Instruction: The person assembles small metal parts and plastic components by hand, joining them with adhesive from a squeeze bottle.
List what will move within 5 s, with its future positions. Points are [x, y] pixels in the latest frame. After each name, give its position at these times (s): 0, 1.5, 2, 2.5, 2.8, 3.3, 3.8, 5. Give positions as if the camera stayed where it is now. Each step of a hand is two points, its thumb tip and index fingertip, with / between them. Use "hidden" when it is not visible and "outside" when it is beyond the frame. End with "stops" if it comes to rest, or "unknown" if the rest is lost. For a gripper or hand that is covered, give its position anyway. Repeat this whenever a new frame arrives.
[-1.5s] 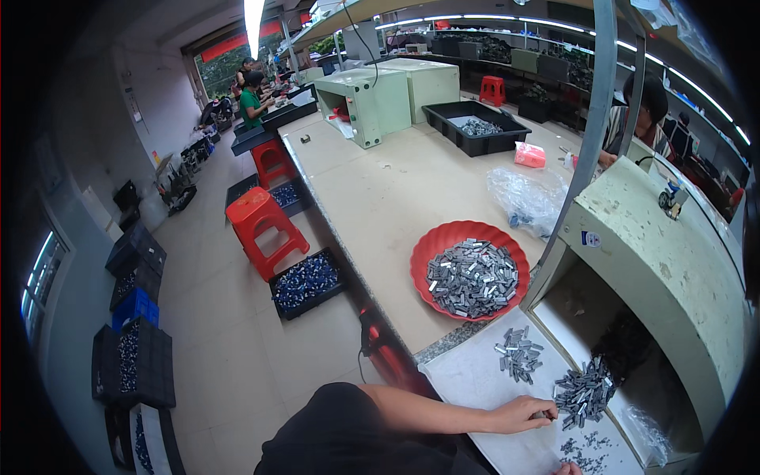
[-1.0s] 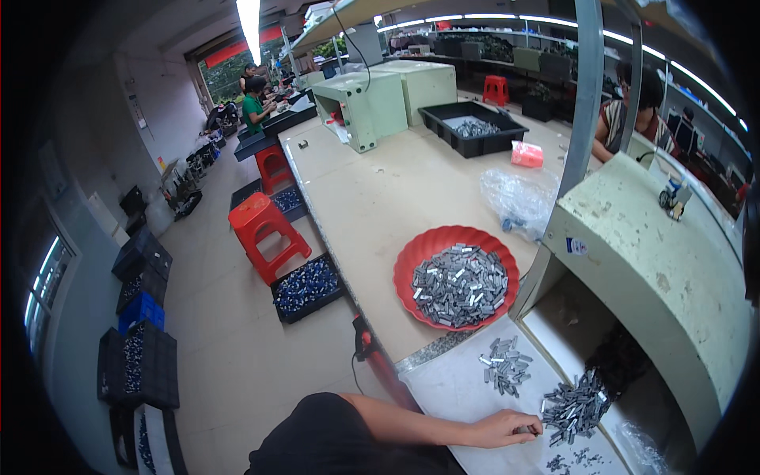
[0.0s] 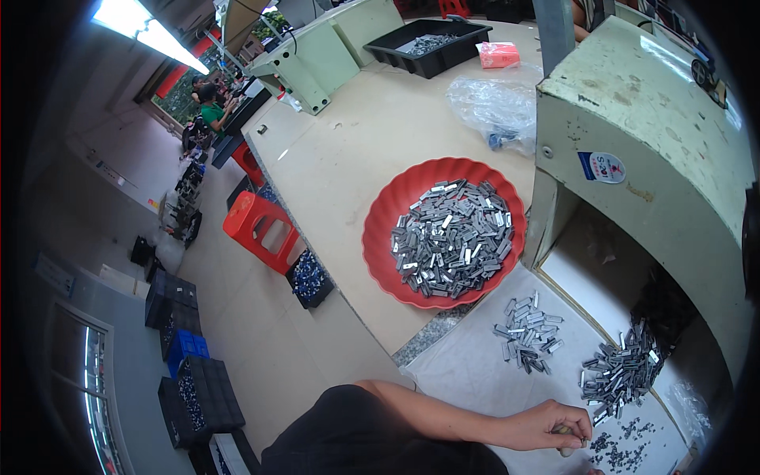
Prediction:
translucent glue squeeze bottle: hidden outside [618, 463] [619, 458] [618, 458] [611, 473] outside outside
small rectangular metal shell: [577, 438] [575, 421] [575, 419] [574, 405] [574, 402] [567, 413] [564, 422] [565, 423]
left hand: [577, 445]/[583, 440] [566, 423]/[577, 415] [576, 430]/[585, 420] [578, 419]/[586, 410] [578, 417]/[585, 408] [571, 421]/[580, 415] [557, 424]/[570, 416] [557, 425]/[571, 418]
right hand: outside outside/[620, 474] [606, 465]/[609, 460] [614, 466]/[623, 456] [611, 460]/[619, 451] outside/[623, 467] outside [553, 474]/outside

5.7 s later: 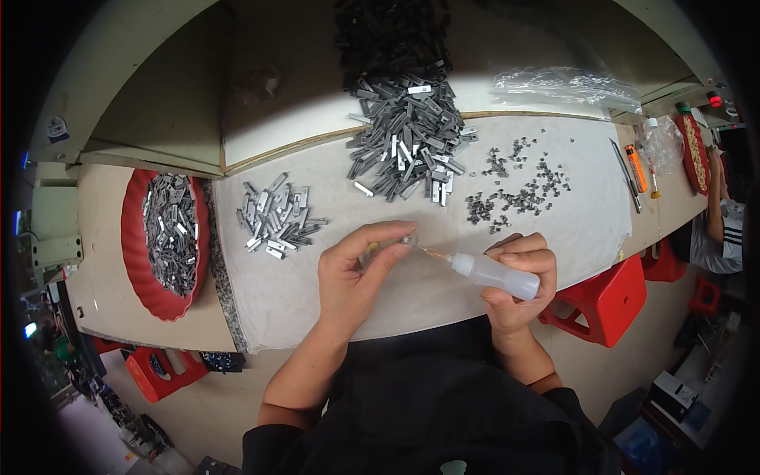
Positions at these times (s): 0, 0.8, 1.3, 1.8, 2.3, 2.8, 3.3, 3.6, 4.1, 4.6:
translucent glue squeeze bottle: [495, 275] [548, 239] [539, 205] [518, 205] [505, 205] [502, 202] [481, 254] [469, 259] [465, 261] [462, 261]
small rectangular metal shell: [406, 240] [408, 243] [415, 260] [413, 267] [416, 265] [413, 264] [407, 260] [411, 259] stops
left hand: [403, 250]/[406, 230] [398, 253]/[401, 235] [406, 269]/[409, 251] [407, 273]/[410, 255] [409, 272]/[414, 255] [409, 271]/[414, 254] [409, 266]/[410, 249] [410, 267]/[412, 247] [414, 267]/[417, 249] [404, 266]/[415, 248]
right hand: [478, 292]/[510, 258] [530, 251]/[556, 229] [512, 200]/[518, 194] [503, 204]/[507, 194] [498, 215]/[498, 196] [497, 210]/[497, 192] [450, 258]/[453, 247] [438, 268]/[439, 253] stops

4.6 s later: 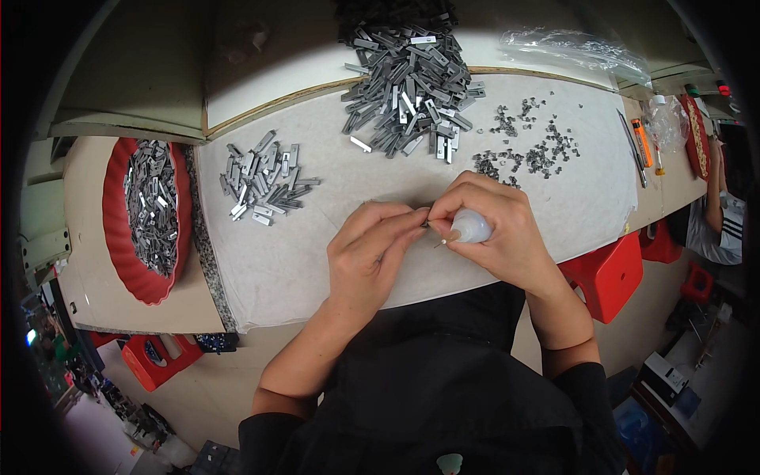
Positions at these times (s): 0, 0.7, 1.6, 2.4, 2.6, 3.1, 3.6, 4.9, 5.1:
translucent glue squeeze bottle: [470, 226] [468, 218] [520, 226] [527, 211] [530, 220] [550, 250] [518, 269] [552, 194] [529, 186]
small rectangular metal shell: [422, 224] [411, 220] hidden [286, 215] stops
small rectangular metal shell: hidden hidden hidden [443, 135] [426, 197] [426, 216] [427, 223] [422, 221] [421, 223]
left hand: [405, 231]/[419, 210] [404, 226]/[406, 209] [314, 206]/[321, 187] [431, 158]/[422, 152] [446, 202]/[447, 180] [424, 230]/[428, 211] stops
right hand: [445, 229]/[444, 216] [423, 221]/[425, 216] [474, 222]/[482, 213] [513, 210]/[513, 188] [512, 236]/[524, 188] [529, 265]/[556, 238] [492, 291]/[532, 255] [524, 190]/[538, 170] [512, 188]/[514, 167]

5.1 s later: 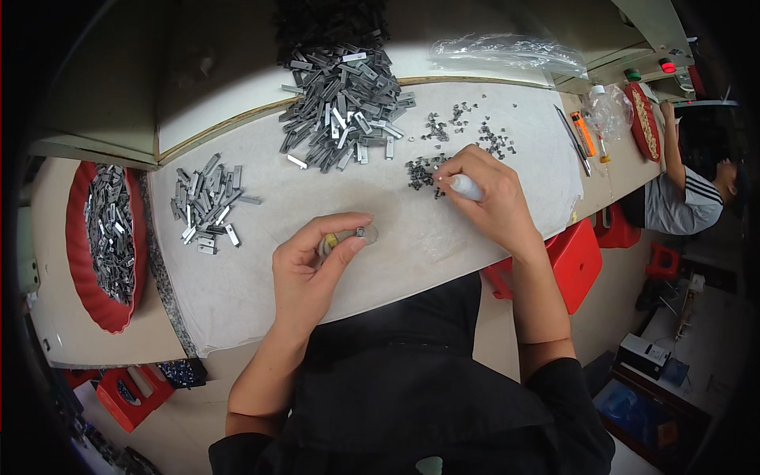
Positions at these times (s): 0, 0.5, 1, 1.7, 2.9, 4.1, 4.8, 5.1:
translucent glue squeeze bottle: [467, 186] [455, 183] [442, 223] [424, 230] [417, 227] [440, 248] [454, 235] [479, 253]
small rectangular metal shell: [360, 232] [364, 232] [368, 234] [370, 235] [363, 239] [236, 223] stops
small rectangular metal shell: [297, 162] [297, 162] [297, 162] [297, 162] [297, 162] [388, 247] [362, 241] [353, 234]
tiny gray plastic end cap: hidden hidden [391, 229] [375, 234] [368, 237] hidden hidden hidden
left hand: [360, 243]/[361, 221] [363, 245]/[365, 223] [365, 245]/[367, 227] [369, 243]/[368, 224] [354, 242]/[361, 229] [366, 260]/[370, 248] [356, 255]/[357, 234] [351, 246]/[352, 226]
right hand: [450, 191]/[450, 170] [448, 193]/[443, 172] [403, 230]/[405, 217] [384, 238]/[388, 227] [375, 236]/[377, 231] [402, 253]/[402, 231] [438, 252]/[444, 210] [455, 274]/[481, 236]

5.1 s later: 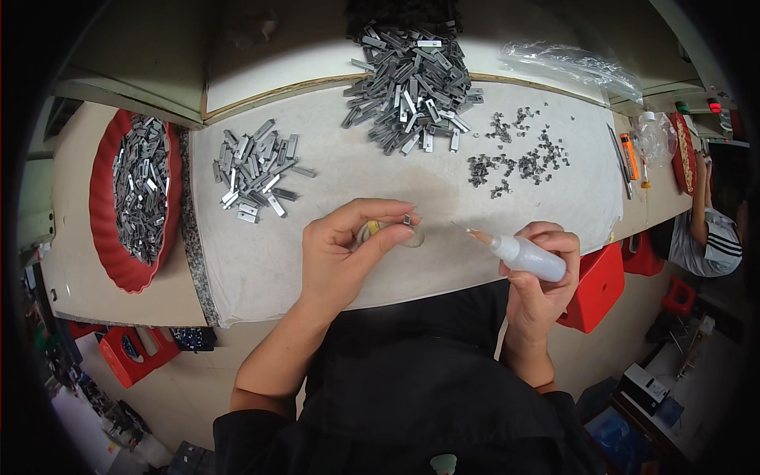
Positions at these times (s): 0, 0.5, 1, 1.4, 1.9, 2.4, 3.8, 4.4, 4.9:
translucent glue squeeze bottle: [530, 258] [505, 277] [499, 276] [546, 233] [506, 196] [491, 188] [468, 238] [465, 221] [462, 218]
small rectangular metal shell: [407, 221] [415, 230] [414, 229] [399, 226] [407, 229] [413, 235] [417, 231] [409, 219] [408, 221]
right hand: [505, 274]/[533, 241] [471, 294]/[514, 264] [468, 292]/[507, 264] [515, 246]/[545, 215] [487, 193]/[494, 181] [478, 190]/[483, 176] [433, 240]/[436, 223] [423, 222]/[424, 216] [419, 221]/[423, 217]

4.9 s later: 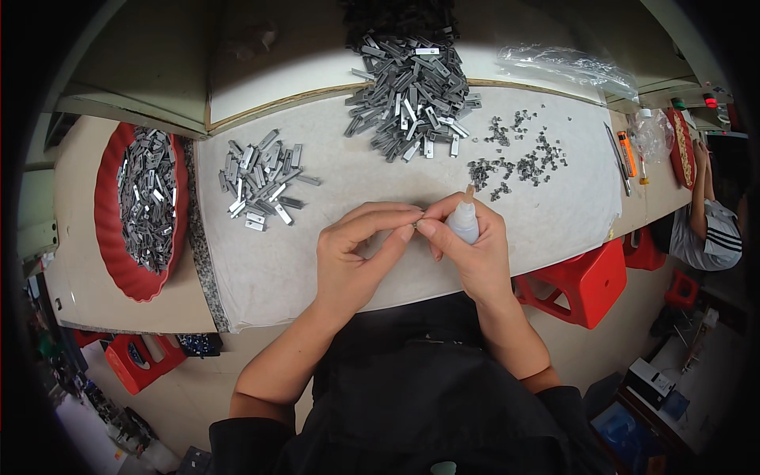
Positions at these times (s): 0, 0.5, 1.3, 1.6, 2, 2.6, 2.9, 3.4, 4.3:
translucent glue squeeze bottle: [464, 221] [471, 216] [477, 195] [486, 195] [497, 214] [501, 244] [507, 239] [533, 262] [517, 280]
small rectangular metal shell: hidden hidden hidden hidden hidden [378, 143] [396, 169] [426, 230] [436, 232]
left hand: [407, 232]/[415, 215] [415, 229]/[424, 215] [426, 205]/[426, 193] [432, 220]/[435, 207] [342, 219]/[351, 202] [370, 147]/[366, 133] [381, 182]/[382, 167] [423, 239]/[426, 218] [430, 240]/[438, 223]
right hand: [423, 225]/[426, 221] [432, 220]/[435, 220] [445, 186]/[446, 189] [453, 189]/[454, 191] [461, 209]/[463, 201] [471, 233]/[475, 225] [490, 237]/[497, 216] [514, 277]/[536, 247] [488, 296]/[528, 268]

